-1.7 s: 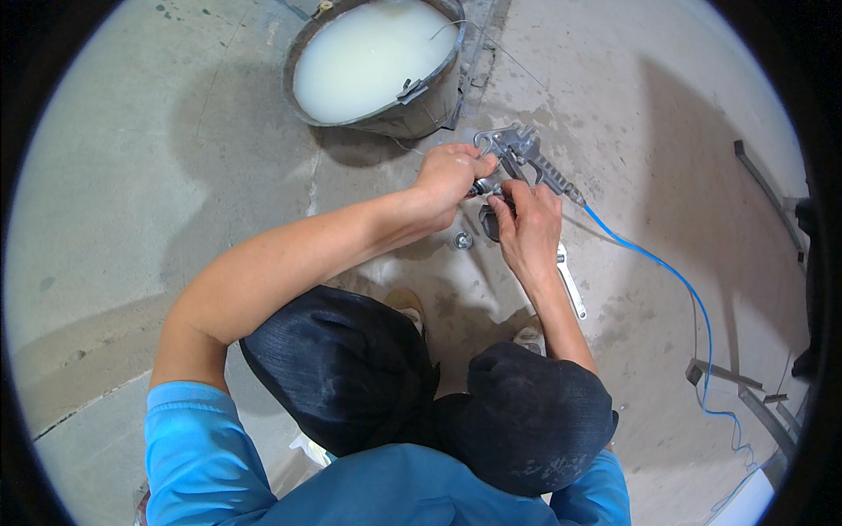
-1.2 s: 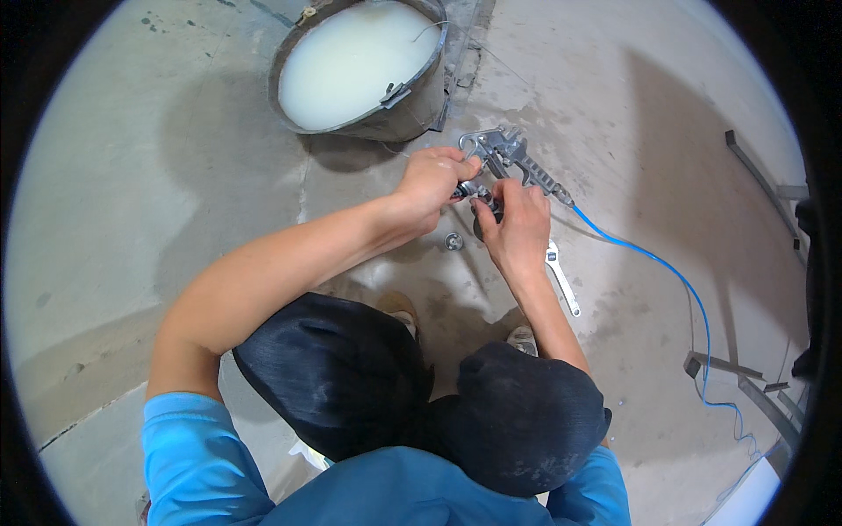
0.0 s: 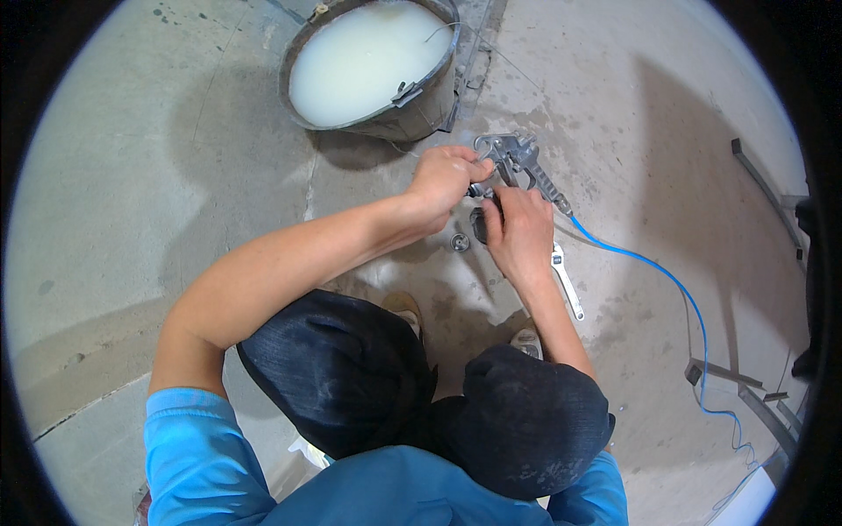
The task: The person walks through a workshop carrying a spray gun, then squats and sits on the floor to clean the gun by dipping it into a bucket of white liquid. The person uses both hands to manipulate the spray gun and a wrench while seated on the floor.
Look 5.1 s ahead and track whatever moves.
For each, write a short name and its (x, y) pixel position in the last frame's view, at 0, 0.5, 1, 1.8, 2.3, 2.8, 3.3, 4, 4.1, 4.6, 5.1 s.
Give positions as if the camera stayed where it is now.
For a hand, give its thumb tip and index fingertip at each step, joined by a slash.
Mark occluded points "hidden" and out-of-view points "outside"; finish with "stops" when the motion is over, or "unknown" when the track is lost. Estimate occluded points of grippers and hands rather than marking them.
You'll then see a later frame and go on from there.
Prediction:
metal spray gun with blue hose: (508, 159) (508, 158) (511, 156) (501, 160) (502, 157) (505, 158) (509, 154) (515, 160) (517, 160) (525, 163) (520, 156)
silver adjustable wrench: (567, 283) (567, 283) (567, 283) (567, 283) (562, 271) (547, 255) (520, 257) (506, 248) (509, 244) stops
right hand: (485, 209)/(498, 196) (487, 203)/(500, 196) (488, 201)/(503, 190) (561, 244)/(573, 237) (563, 287)/(573, 277) (556, 267)/(562, 254) (519, 255)/(528, 248) (512, 237)/(519, 234) (515, 237)/(520, 234) (520, 238)/(521, 238) (513, 232)/(514, 237)

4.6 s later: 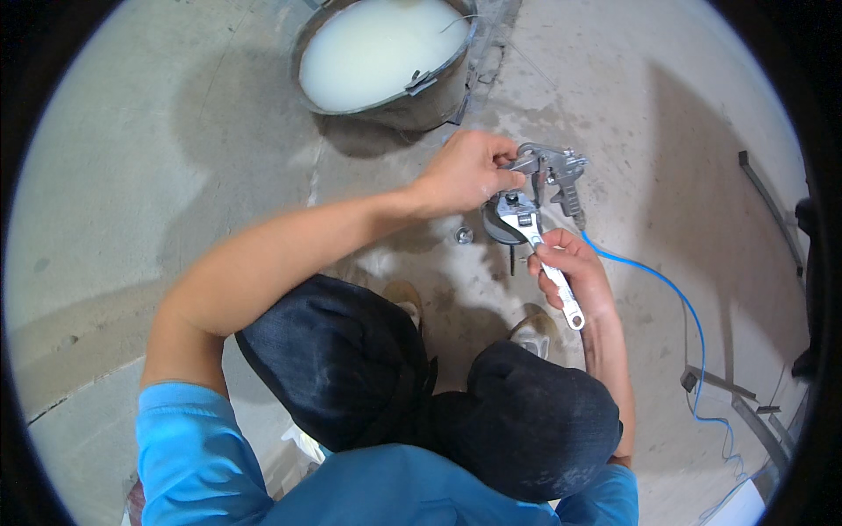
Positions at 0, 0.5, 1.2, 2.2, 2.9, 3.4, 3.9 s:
metal spray gun with blue hose: (547, 170) (543, 162) (586, 135) outside outside (412, 8) (402, 25)
silver adjustable wrench: (543, 256) (537, 257) (555, 312) stops
left hand: (521, 183)/(514, 175) (518, 166)/(510, 151) (565, 123)/(563, 108) (666, 291)/(673, 278) (672, 204)/(664, 177) (227, 25)/(278, 7) (219, 40)/outside
right hand: (537, 249)/(538, 248) (531, 243)/(531, 247) (609, 205)/(626, 171) (430, 18)/(440, 25) (425, 12)/(437, 31) (419, 21)/(432, 38) (416, 36)/(433, 48)

